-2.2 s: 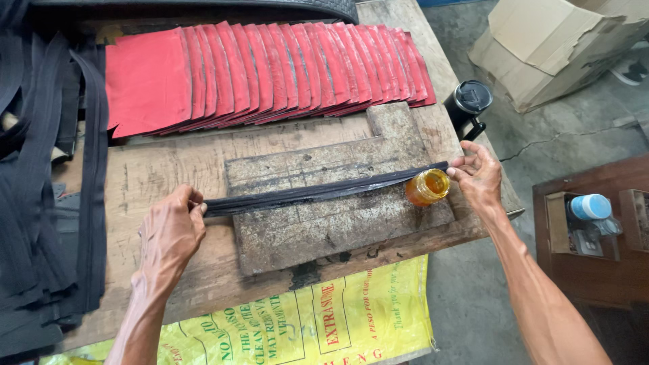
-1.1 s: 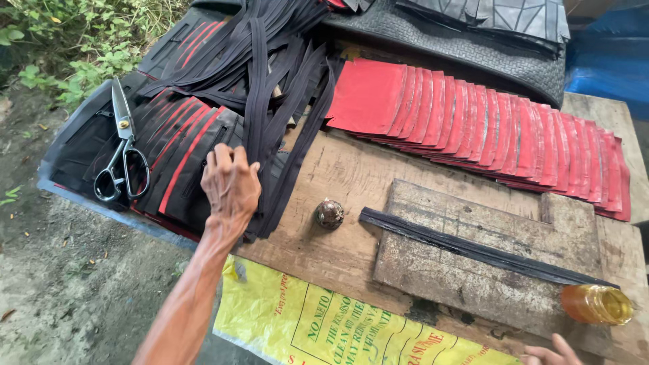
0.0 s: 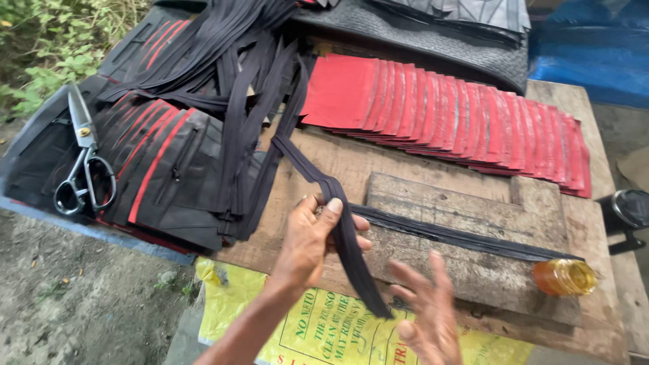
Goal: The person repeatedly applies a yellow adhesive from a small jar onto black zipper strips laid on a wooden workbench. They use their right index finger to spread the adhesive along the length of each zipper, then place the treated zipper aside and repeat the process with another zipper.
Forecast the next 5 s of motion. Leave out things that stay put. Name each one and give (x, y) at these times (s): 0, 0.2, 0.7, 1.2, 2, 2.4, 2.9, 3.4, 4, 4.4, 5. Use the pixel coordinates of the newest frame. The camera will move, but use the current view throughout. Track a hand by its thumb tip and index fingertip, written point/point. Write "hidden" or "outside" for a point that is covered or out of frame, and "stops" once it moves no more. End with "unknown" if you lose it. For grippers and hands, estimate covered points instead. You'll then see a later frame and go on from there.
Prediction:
black zipper strip: (338, 211) (358, 223) (434, 283) (462, 312) (461, 312) (463, 312) (470, 314) (462, 314) (466, 312) (463, 312) (456, 313)
left hand: (335, 199)/(343, 200) (360, 212)/(364, 206) (334, 233)/(332, 226) (366, 283)/(357, 275) (368, 282)/(358, 274) (369, 283)/(359, 275) (370, 285)/(361, 277) (369, 282)/(360, 276) (370, 287)/(361, 278) stops
right hand: (400, 322)/(439, 269) (401, 310)/(427, 274) outside (647, 348)/outside (641, 356)/outside (642, 356)/outside (639, 355)/outside (617, 346)/outside (563, 334)/outside (565, 332)/outside (591, 304)/(568, 269)

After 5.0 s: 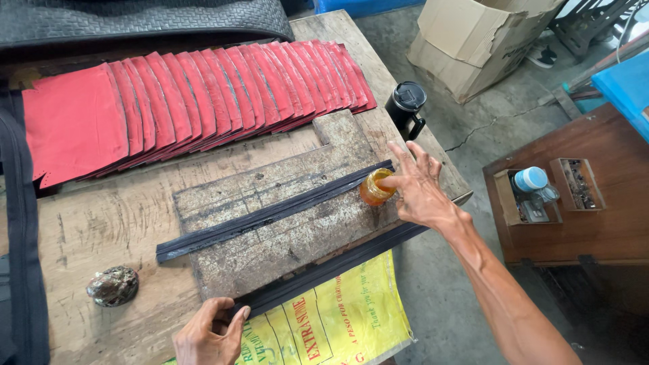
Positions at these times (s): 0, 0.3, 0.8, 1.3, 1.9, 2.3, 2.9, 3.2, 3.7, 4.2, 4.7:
right hand: (406, 205)/(382, 187) (412, 201)/(393, 185) (470, 217)/(467, 203) (440, 257)/(449, 219) (441, 259)/(448, 220) (429, 272)/(417, 235) (452, 257)/(447, 219) (445, 263)/(427, 229) (416, 270)/(400, 244) (424, 203)/(398, 184) (416, 190)/(391, 172)

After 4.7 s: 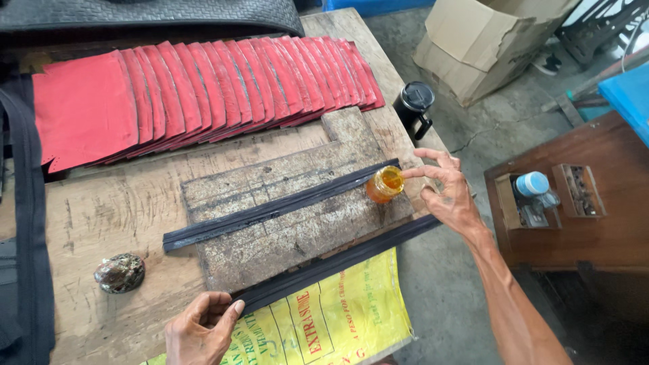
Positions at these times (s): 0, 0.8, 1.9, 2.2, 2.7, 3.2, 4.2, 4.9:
right hand: (426, 193)/(401, 175) (402, 289)/(407, 246) (375, 302)/(350, 269) (406, 280)/(396, 250) (421, 225)/(400, 210) (418, 193)/(392, 181) (361, 314)/(368, 265) (344, 328)/(329, 278)

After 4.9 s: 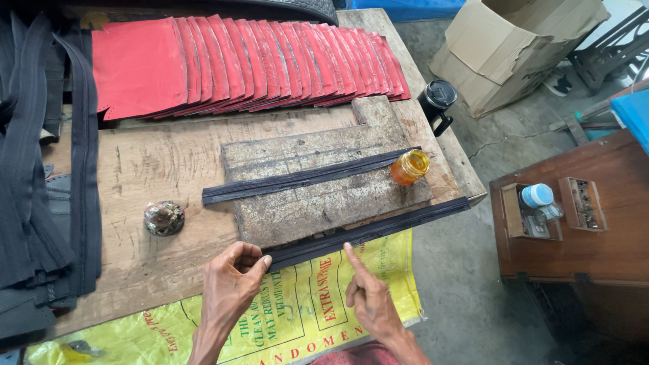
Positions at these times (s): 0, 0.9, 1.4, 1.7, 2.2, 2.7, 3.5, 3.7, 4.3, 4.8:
right hand: (360, 293)/(349, 245) (348, 288)/(330, 252) (452, 177)/(431, 169) (443, 173)/(423, 168) (455, 189)/(432, 188) (330, 304)/(347, 249) (308, 319)/(299, 263) (306, 318)/(290, 264) (308, 309)/(280, 266) (353, 297)/(334, 251)

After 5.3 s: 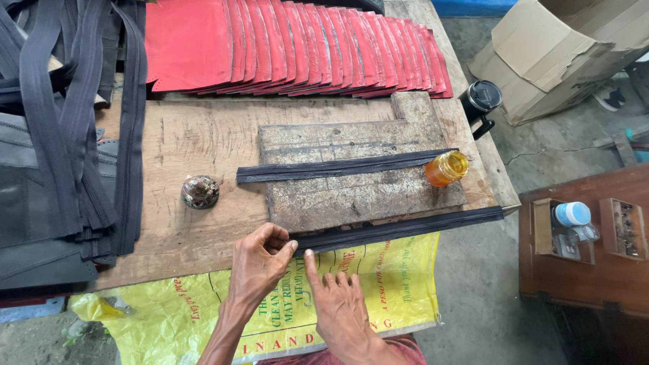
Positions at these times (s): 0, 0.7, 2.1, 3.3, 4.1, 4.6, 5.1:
right hand: (329, 305)/(312, 253) (332, 294)/(367, 244) (473, 183)/(450, 162) (502, 253)/(515, 218) (487, 258)/(499, 218) (485, 257)/(485, 223) (502, 255)/(505, 215)

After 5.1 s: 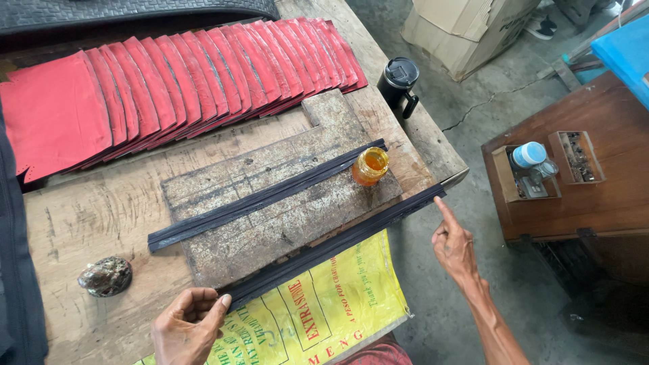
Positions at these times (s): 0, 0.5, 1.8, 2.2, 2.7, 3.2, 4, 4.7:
right hand: (447, 236)/(439, 196) (418, 247)/(403, 216) (446, 215)/(433, 186) (402, 184)/(376, 167) (407, 174)/(381, 157) (440, 208)/(437, 194) (378, 276)/(381, 229) (412, 263)/(393, 223)

